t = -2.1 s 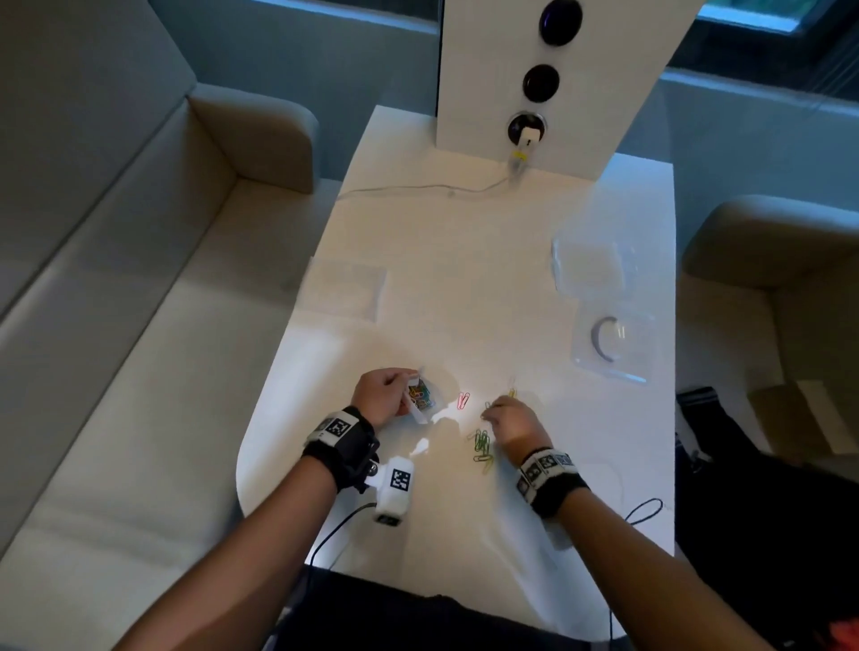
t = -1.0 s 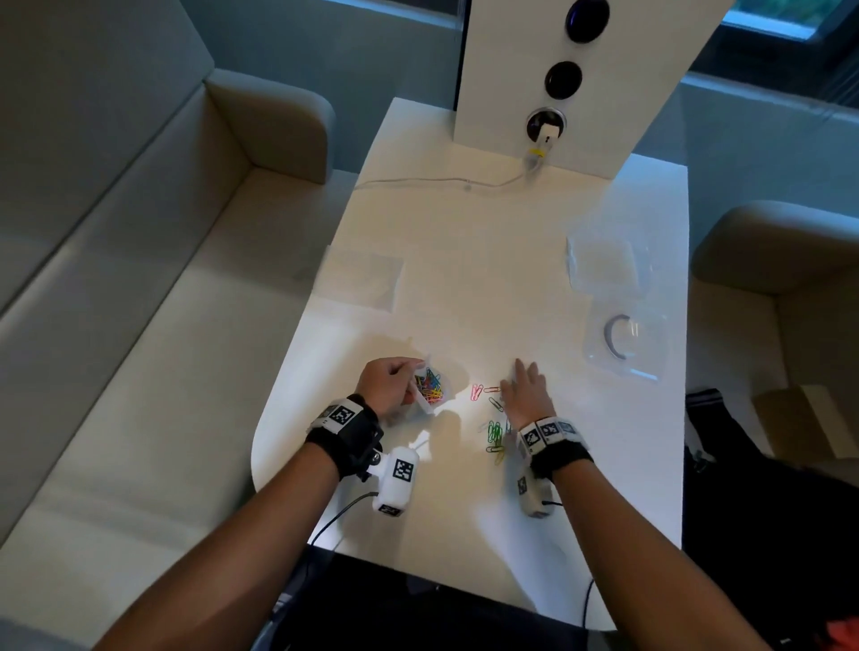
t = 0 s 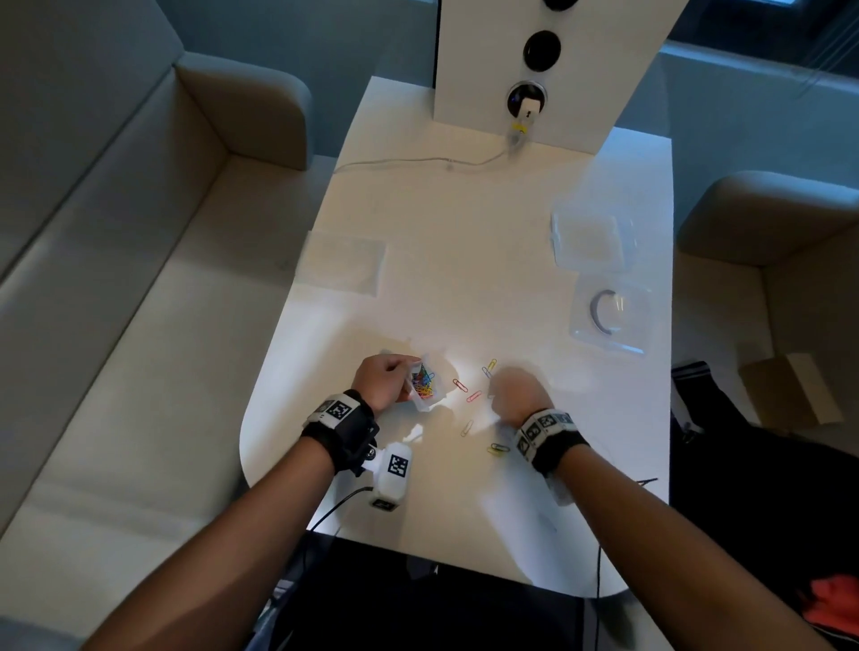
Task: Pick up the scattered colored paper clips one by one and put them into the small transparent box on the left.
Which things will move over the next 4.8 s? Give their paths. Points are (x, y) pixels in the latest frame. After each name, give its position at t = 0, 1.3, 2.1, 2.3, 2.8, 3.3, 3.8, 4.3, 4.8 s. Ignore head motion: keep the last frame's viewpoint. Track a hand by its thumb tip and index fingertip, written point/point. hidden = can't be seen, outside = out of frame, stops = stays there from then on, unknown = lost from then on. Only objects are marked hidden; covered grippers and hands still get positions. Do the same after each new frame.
small clear bag of colored paper clips: (423, 383) (441, 384) (420, 382) (422, 382) (422, 384) (426, 384) (433, 379) stops
loose colored paper clips: (478, 399) (478, 399) (509, 401) (516, 404) (493, 411) (507, 404) (503, 409) (500, 413) (481, 420)
left hand: (413, 362)/(420, 367) (430, 365)/(437, 367) (413, 360)/(416, 371) (414, 363)/(417, 378) (414, 363)/(417, 374) (413, 363)/(422, 370) (429, 365)/(435, 384) (418, 366)/(430, 366) (423, 367)/(429, 377)
right hand: (502, 398)/(491, 395) (510, 508)/(522, 518) (461, 428)/(469, 390) (455, 420)/(458, 379) (498, 434)/(483, 416) (507, 400)/(511, 410) (441, 381)/(433, 384) (519, 416)/(492, 385) (486, 456)/(478, 443)

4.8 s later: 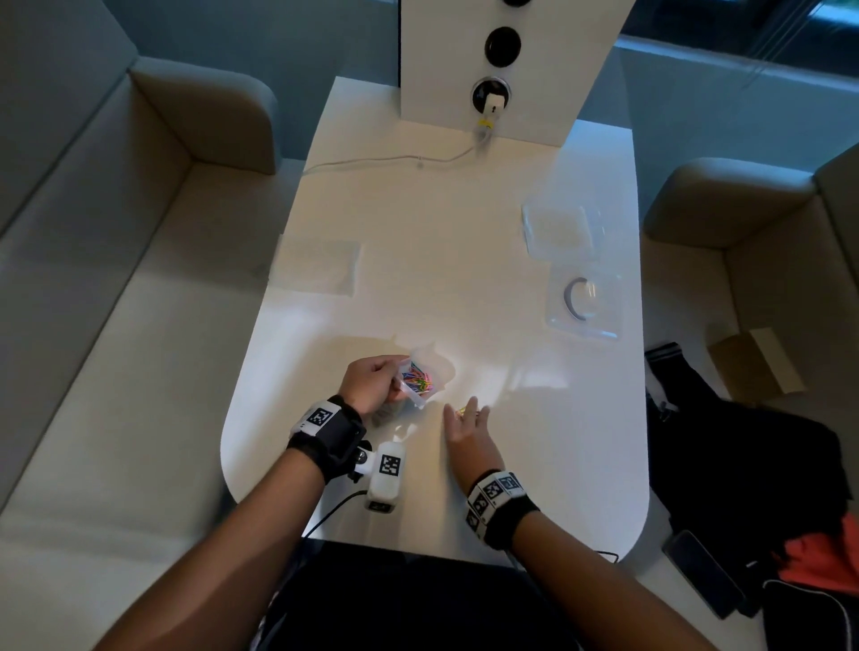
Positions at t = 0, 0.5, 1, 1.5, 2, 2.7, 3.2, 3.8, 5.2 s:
small clear bag of colored paper clips: (417, 378) (419, 384) (420, 384) (403, 383) (389, 387) (390, 389) (393, 380) (408, 367) (417, 373)
left hand: (403, 364)/(410, 372) (404, 367)/(413, 372) (408, 367)/(416, 368) (383, 368)/(395, 367) (375, 370)/(384, 380) (380, 369)/(384, 381) (382, 364)/(391, 365) (392, 352)/(401, 351) (412, 344)/(426, 354)
right hand: (472, 448)/(464, 435) (474, 423)/(465, 419) (468, 371)/(471, 362) (475, 365)/(457, 350) (463, 457)/(451, 441) (449, 422)/(438, 422) (448, 407)/(440, 401) (458, 375)/(464, 366) (441, 356)/(440, 341)

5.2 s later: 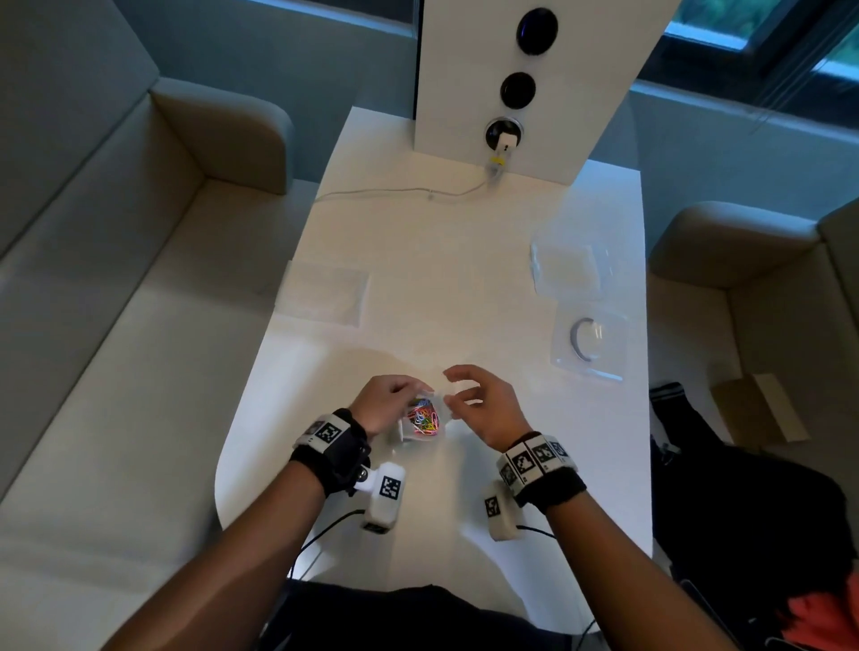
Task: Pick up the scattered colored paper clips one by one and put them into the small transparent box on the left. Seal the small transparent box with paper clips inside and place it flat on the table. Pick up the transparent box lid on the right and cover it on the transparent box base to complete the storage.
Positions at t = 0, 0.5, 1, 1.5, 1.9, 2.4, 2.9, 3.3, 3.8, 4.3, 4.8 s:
small clear bag of colored paper clips: (421, 416) (413, 410) (411, 392) (410, 377) (375, 397) stops
clear square box base: (569, 268) (569, 268) (569, 268) (569, 268) (569, 268) (563, 267) (487, 294) (484, 393) (480, 397) (482, 398) (488, 396)
clear box lid with curved handle: (589, 341) (589, 341) (589, 341) (589, 341) (589, 341) (589, 341) (589, 341) (589, 341) (589, 341) (591, 334) (590, 374)
flat empty clear plastic bag: (323, 293) (323, 293) (323, 293) (323, 293) (323, 293) (324, 289) (345, 258) (486, 325) hidden hidden hidden
left hand: (418, 384)/(431, 394) (430, 374)/(427, 372) (420, 352)/(415, 356) (386, 350)/(384, 354) (352, 344)/(351, 346) (363, 316)/(340, 299) (340, 268)/(345, 265) (475, 345)/(484, 341) (486, 418)/(477, 409) (467, 393)/(460, 392) (470, 380)/(479, 378)
right hand: (446, 398)/(446, 382) (429, 375)/(431, 385) (428, 359)/(426, 360) (446, 355)/(441, 360) (428, 360)/(427, 372) (581, 295)/(594, 283) (510, 328)/(511, 326) (509, 429)/(516, 415) (509, 417)/(502, 417) (586, 346)/(587, 346) (600, 392)/(632, 391)

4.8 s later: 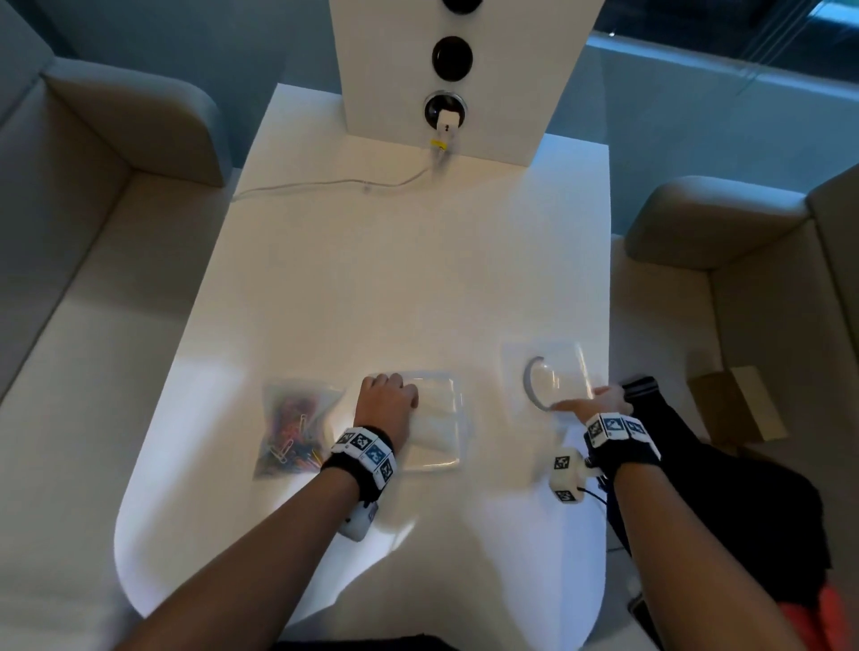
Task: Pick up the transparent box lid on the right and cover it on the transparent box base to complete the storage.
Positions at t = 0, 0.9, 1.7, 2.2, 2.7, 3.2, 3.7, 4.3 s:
clear square box base: (423, 421) (413, 424) (413, 424) (413, 424) (429, 428) (425, 431) (435, 427) (448, 417)
clear box lid with curved handle: (548, 381) (534, 473) (413, 407) (423, 411) (430, 416) (426, 420) (435, 417) (448, 407)
left hand: (404, 404)/(416, 399) (515, 479)/(510, 428) (368, 424)/(358, 397) (360, 417)/(367, 395) (384, 420)/(379, 398) (377, 417)/(375, 397) (394, 414)/(382, 403) (404, 402)/(400, 393)
right hand: (552, 408)/(589, 402) (563, 489)/(584, 478) (428, 385)/(450, 356) (461, 395)/(478, 378) (474, 412)/(477, 390) (468, 429)/(476, 391) (481, 424)/(487, 417) (500, 414)/(498, 415)

